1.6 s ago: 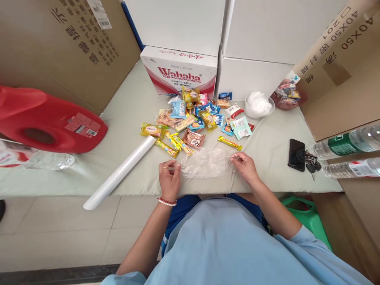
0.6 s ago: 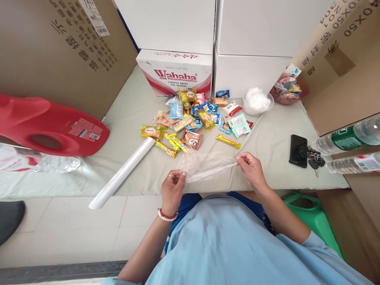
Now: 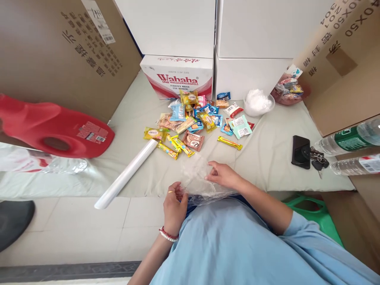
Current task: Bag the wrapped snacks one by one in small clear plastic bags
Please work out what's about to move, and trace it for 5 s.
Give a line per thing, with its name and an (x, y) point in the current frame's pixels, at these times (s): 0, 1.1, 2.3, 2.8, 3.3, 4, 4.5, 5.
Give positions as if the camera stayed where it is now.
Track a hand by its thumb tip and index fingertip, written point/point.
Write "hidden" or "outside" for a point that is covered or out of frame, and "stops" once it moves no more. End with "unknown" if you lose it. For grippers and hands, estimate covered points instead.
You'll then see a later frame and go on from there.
clear plastic wrap sheet: (199, 179) (212, 172) (208, 186) (208, 186) (208, 186) (208, 186) (206, 184) (200, 170)
yellow snack packet: (207, 121) (200, 118) (201, 169) stops
light blue snack packet: (217, 120) hidden (224, 133) (209, 164) (215, 157) (208, 172) (211, 170) (211, 170)
left hand: (184, 191)/(178, 184) (202, 173)/(201, 161) (191, 171)/(194, 161) (189, 176)/(191, 168) (187, 181)/(188, 170) (186, 181)/(187, 170) (186, 205)/(196, 201) (179, 171)/(177, 170)
right hand: (208, 174)/(208, 164) (208, 130)/(204, 118) (221, 136)/(217, 132) (213, 181)/(207, 165) (222, 164)/(211, 152) (216, 177)/(203, 164) (237, 199)/(225, 186) (228, 163)/(229, 166)

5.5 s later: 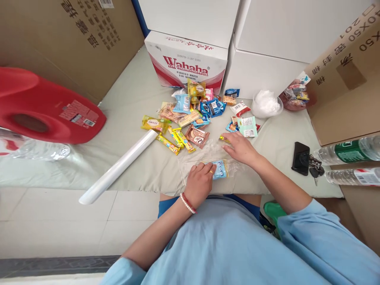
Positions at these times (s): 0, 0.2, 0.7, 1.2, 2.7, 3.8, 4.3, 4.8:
clear plastic wrap sheet: (218, 162) (219, 164) (208, 168) (206, 173) (210, 166) (296, 91) hidden hidden
yellow snack packet: (226, 168) (226, 168) (222, 166) (218, 165) hidden (297, 91) (302, 90) (302, 90)
light blue snack packet: (218, 169) (219, 168) (213, 169) (210, 171) (209, 167) hidden hidden hidden
clear plastic wrap sheet: hidden hidden hidden hidden hidden hidden (267, 103) (293, 100)
left hand: (211, 175)/(218, 167) (211, 171)/(217, 166) (210, 174)/(211, 177) (192, 165)/(189, 164) (207, 169)/(204, 167) (199, 174)/(207, 163) (198, 175)/(205, 167) (195, 173)/(200, 172)
right hand: (222, 147)/(220, 137) (212, 148)/(211, 139) (219, 175)/(212, 173) (217, 177)/(207, 179) (216, 160)/(212, 158) (298, 91)/(299, 94) (269, 105)/(268, 101) (289, 107)/(291, 105)

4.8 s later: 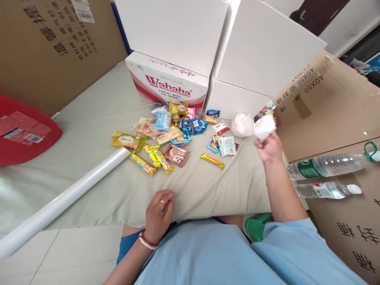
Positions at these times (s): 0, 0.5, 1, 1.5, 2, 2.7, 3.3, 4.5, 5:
clear plastic wrap sheet: (264, 127) (186, 196) (172, 199) (177, 187) (201, 196) (195, 193) (198, 194) (193, 190) (184, 187)
left hand: (172, 197)/(178, 195) (190, 194)/(187, 194) (165, 201)/(169, 197) (173, 190)/(168, 190) (185, 205)/(188, 208) (192, 191)/(190, 193) (178, 186)/(183, 192) (186, 201)/(184, 188) (162, 183)/(154, 186)
right hand: (260, 132)/(263, 130) (228, 162)/(225, 162) (258, 127)/(267, 121) (270, 121)/(269, 116) (206, 179)/(207, 180) (201, 184)/(201, 178) (205, 190)/(207, 189) (209, 178)/(206, 181) (207, 193)/(208, 193)

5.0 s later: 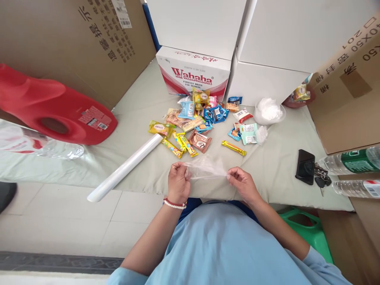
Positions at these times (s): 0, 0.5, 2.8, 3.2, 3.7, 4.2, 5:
clear plastic wrap sheet: (205, 169) (207, 169) (213, 173) (220, 175) (219, 176) (218, 182) (212, 185)
mint green snack packet: (249, 133) (249, 133) (249, 133) (253, 131) (253, 129) (222, 162) (210, 170)
left hand: (187, 163)/(181, 166) (181, 165)/(182, 171) (186, 168)/(179, 164) (207, 185)/(210, 172) (200, 174)/(205, 169) (206, 184)/(205, 171) (195, 183)/(197, 169)
right hand: (227, 175)/(228, 176) (231, 174)/(229, 174) (236, 145)/(236, 141) (253, 141)/(253, 137) (252, 138)/(252, 132) (234, 166)/(227, 160) (215, 177)/(207, 168)

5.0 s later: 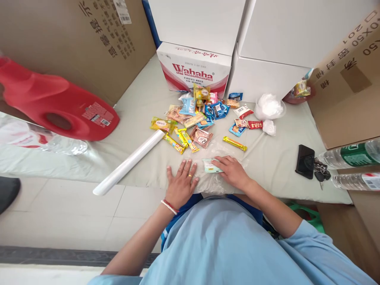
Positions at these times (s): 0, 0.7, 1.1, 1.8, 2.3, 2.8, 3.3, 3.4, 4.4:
clear plastic wrap sheet: (214, 179) (213, 184) (214, 178) (212, 179) (212, 179) (223, 179) (233, 167) (231, 166) (222, 162)
mint green snack packet: (212, 165) (216, 161) (218, 152) (218, 162) (218, 162) (218, 162) (218, 162) (218, 162) (220, 159)
brown snack packet: (202, 137) (202, 137) (202, 137) (203, 133) (218, 168) stops
left hand: (197, 178)/(199, 164) (204, 191)/(204, 177) (198, 186)/(199, 177) (195, 180)/(197, 167) (192, 182)/(195, 168) (189, 185)/(190, 186) (210, 178)/(215, 175) (200, 176)/(205, 174) (214, 171)/(219, 165)
right hand: (217, 172)/(209, 163) (224, 167)/(215, 156) (227, 162)/(217, 149) (205, 131)/(205, 127) (221, 186)/(216, 179) (240, 191)/(234, 191) (239, 176)/(239, 177) (241, 175)/(241, 177) (220, 149)/(222, 144)

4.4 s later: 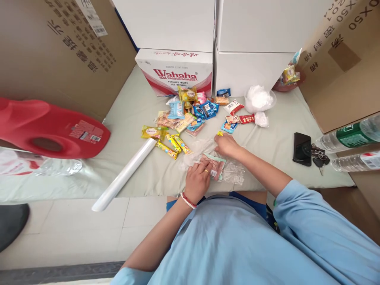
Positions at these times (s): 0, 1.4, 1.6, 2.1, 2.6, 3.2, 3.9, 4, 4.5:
clear plastic wrap sheet: (214, 162) (201, 169) (201, 169) (220, 168) (204, 166) (206, 163) (282, 112) (301, 90) (297, 68)
mint green snack packet: (214, 158) (207, 160) (207, 160) (213, 158) (205, 158) (244, 135) (282, 113) (301, 90) (297, 68)
brown snack packet: (214, 167) (206, 168) (205, 168) (213, 167) (204, 165) (206, 163) (294, 106) (303, 100) hidden
left hand: (209, 171)/(214, 164) (190, 165)/(182, 163) (190, 166)/(187, 166) (214, 178)/(216, 167) (210, 179)/(216, 167) (207, 167)/(206, 162) (216, 168)/(225, 156) (205, 167)/(211, 155) unknown
right hand: (215, 148)/(216, 143) (210, 175)/(203, 175) (213, 174)/(204, 175) (227, 164)/(222, 160) (213, 161)/(211, 162) (210, 160)/(206, 159) (286, 116)/(287, 114) (305, 93)/(306, 88) (314, 60)/(303, 68)

